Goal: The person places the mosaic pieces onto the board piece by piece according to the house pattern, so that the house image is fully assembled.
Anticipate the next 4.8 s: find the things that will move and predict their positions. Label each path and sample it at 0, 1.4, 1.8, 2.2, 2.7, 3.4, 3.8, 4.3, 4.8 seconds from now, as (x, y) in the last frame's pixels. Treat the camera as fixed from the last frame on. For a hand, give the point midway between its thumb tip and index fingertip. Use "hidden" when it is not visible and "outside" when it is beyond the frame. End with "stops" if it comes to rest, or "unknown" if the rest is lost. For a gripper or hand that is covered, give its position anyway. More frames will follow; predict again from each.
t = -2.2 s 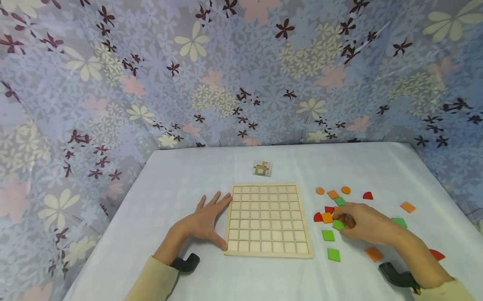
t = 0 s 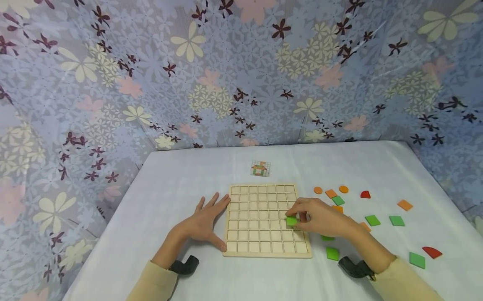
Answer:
lime green square tile: (291, 222) (263, 223) (257, 224) (248, 226) (246, 226) stops
right hand: (295, 220) (267, 222) (261, 223) (252, 225) (251, 225) (247, 224) (248, 224) (249, 224) (257, 222)

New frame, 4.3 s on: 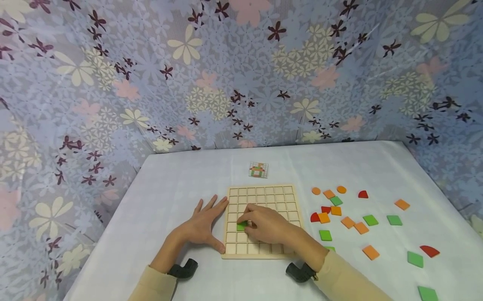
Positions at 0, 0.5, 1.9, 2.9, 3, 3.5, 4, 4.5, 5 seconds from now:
lime green square tile: (325, 235) (325, 235) (325, 235) (325, 235) (325, 235) (327, 234) (321, 230) (311, 228) (301, 227)
right hand: (247, 226) (256, 223) (303, 228) (327, 231) (330, 232) (331, 233) (326, 229) (317, 227) (305, 226)

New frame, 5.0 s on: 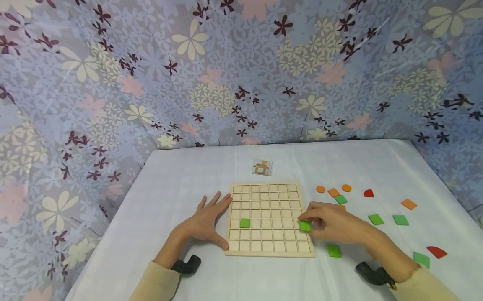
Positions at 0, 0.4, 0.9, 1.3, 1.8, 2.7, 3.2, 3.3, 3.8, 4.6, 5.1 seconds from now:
lime green square tile: (305, 226) (294, 226) (282, 227) (275, 228) (265, 230) (248, 233) stops
right hand: (309, 225) (300, 225) (288, 227) (280, 228) (270, 230) (255, 232) (251, 232) (251, 232) (251, 232) (266, 235) (290, 233)

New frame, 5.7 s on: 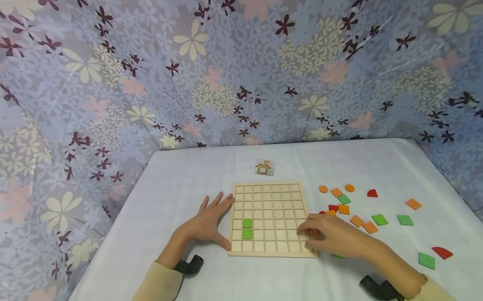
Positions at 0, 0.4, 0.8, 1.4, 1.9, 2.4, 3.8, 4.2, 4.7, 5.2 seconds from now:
lime green square tile: (338, 255) (338, 255) (338, 255) (338, 255) (337, 251) (332, 243) (315, 237) (307, 237) (301, 238) (294, 238)
right hand: (306, 238) (316, 238) (323, 239) (337, 250) (341, 249) (335, 243) (318, 237) (310, 237) (304, 238) (297, 238)

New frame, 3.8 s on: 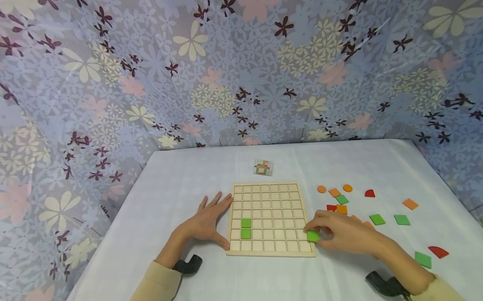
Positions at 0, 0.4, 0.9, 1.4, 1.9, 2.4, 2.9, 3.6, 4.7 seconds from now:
lime green square tile: (313, 237) (305, 236) (300, 237) (293, 238) (283, 240) (272, 242) (261, 245) (249, 245) (246, 245)
right hand: (316, 237) (308, 237) (302, 237) (296, 238) (287, 240) (275, 242) (265, 245) (254, 245) (252, 243)

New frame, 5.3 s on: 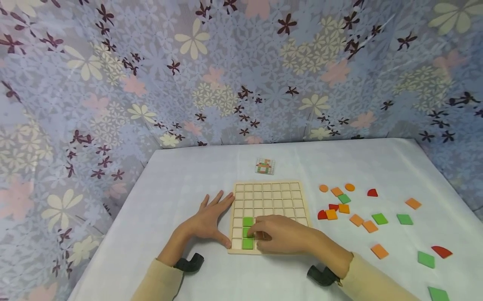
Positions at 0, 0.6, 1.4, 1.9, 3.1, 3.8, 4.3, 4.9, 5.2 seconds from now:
orange square tile: (331, 215) (331, 215) hidden hidden (329, 213) (330, 216) (328, 218) (315, 219) (308, 220)
right hand: (259, 239) (280, 232) (308, 223) (321, 220) (335, 214) (336, 217) (334, 219) (320, 220) (314, 221)

